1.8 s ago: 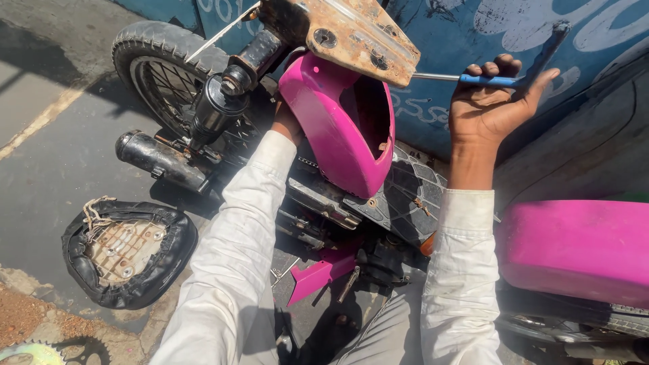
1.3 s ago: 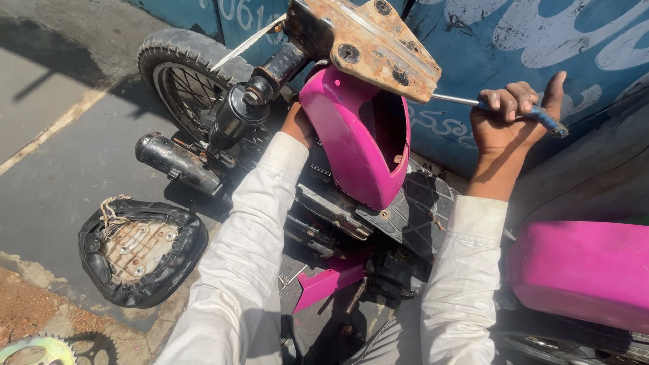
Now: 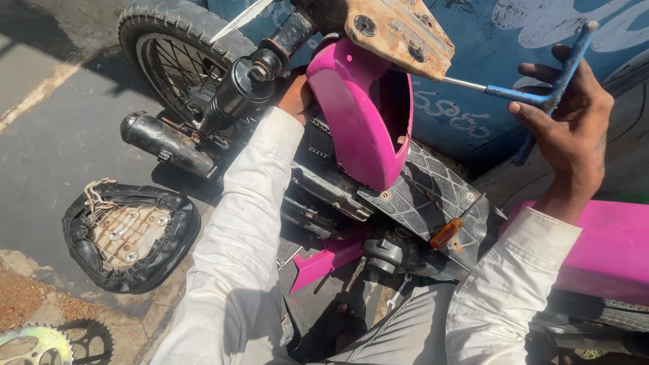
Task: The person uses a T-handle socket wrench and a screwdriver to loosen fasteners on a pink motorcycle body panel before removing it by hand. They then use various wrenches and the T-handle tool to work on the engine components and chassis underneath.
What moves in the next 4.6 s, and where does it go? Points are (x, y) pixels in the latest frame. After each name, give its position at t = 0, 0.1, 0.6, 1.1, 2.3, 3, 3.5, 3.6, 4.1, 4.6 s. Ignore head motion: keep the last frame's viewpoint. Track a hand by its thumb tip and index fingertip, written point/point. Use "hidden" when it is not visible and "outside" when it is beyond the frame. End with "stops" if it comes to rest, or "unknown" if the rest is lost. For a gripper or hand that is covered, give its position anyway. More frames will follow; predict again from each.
blue T-handle socket wrench: (489, 90) (490, 81) (487, 82) (488, 85) (492, 77) (486, 82) (491, 62) (494, 63) (491, 74) (482, 92)
left hand: (324, 74)/(332, 76) (325, 76)/(334, 78) (321, 78)/(329, 79) (330, 77)/(339, 71) (332, 83)/(339, 79) stops
right hand: (510, 106)/(550, 52) (503, 95)/(547, 47) (502, 62)/(553, 44) (599, 68)/(580, 80) (511, 62)/(579, 39) (579, 112)/(562, 76) (580, 85)/(573, 60) (585, 66)/(567, 67) (588, 51)/(521, 58) (529, 73)/(537, 77)

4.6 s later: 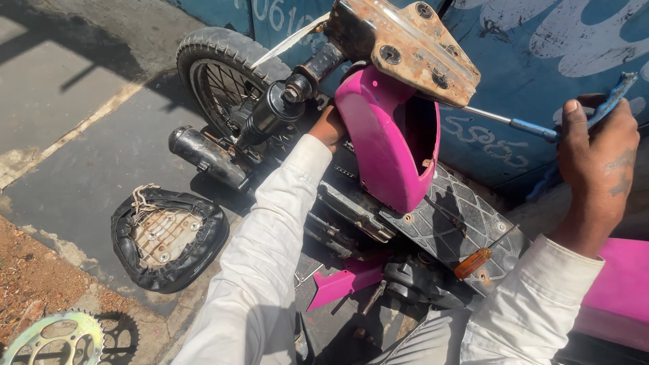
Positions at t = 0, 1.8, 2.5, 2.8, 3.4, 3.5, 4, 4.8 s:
blue T-handle socket wrench: (514, 123) hidden hidden hidden hidden (537, 85) (536, 100) (527, 98)
left hand: (360, 109)/(368, 107) (376, 116)/(380, 117) (375, 112)/(380, 115) (377, 110)/(383, 117) (358, 113)/(367, 111) (355, 105)/(364, 103) (353, 105)/(361, 99) (348, 106)/(358, 102)

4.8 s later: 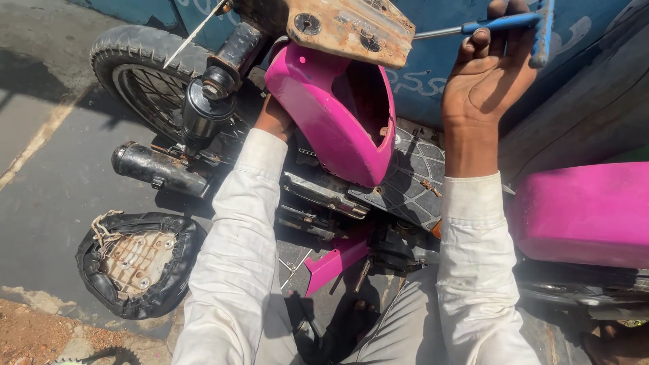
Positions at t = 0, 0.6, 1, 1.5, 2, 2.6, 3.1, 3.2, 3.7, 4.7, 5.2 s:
blue T-handle socket wrench: (467, 28) (467, 20) (463, 18) (462, 27) (462, 25) (462, 27) (463, 22) (465, 26) (462, 29) (473, 34) (533, 50)
right hand: (544, 28)/(514, 11) (508, 4)/outside (508, 5)/outside (494, 7)/(493, 11) (495, 11)/outside (486, 12)/(493, 11) (490, 14)/(496, 2) (493, 16)/outside (471, 16)/(476, 13) (480, 20)/(480, 12) (560, 37)/(546, 35)

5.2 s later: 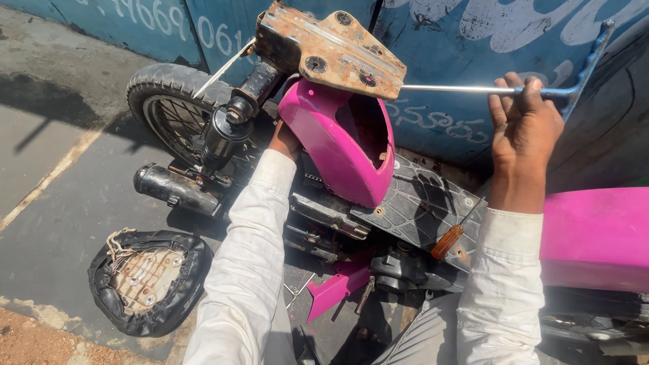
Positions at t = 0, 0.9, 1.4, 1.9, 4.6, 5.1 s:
blue T-handle socket wrench: (517, 91) (568, 148) (522, 166) (491, 197) (490, 216) (490, 216)
left hand: (303, 109)/(309, 101) (302, 108)/(313, 104) (309, 97)/(323, 93) (292, 97)/(306, 92) (295, 95)/(307, 91) (292, 83)/(298, 79)
right hand: (538, 81)/(528, 79) (552, 138)/(562, 130) (506, 164)/(527, 150) (490, 195)/(495, 193) unknown

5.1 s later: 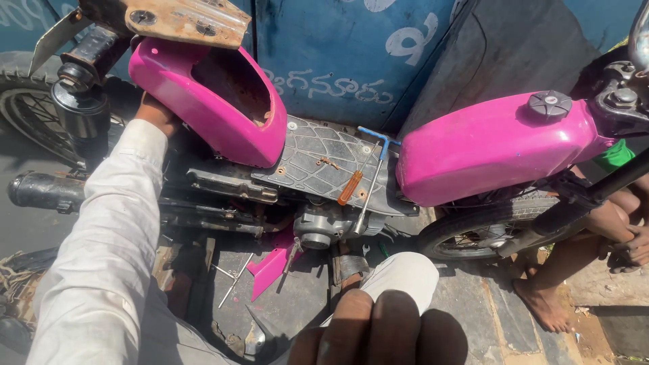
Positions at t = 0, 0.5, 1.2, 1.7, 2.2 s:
left hand: (171, 73)/(178, 68) (178, 85)/(188, 80) (212, 101)/(213, 89) (224, 111)/(219, 92) (221, 104)/(225, 92)

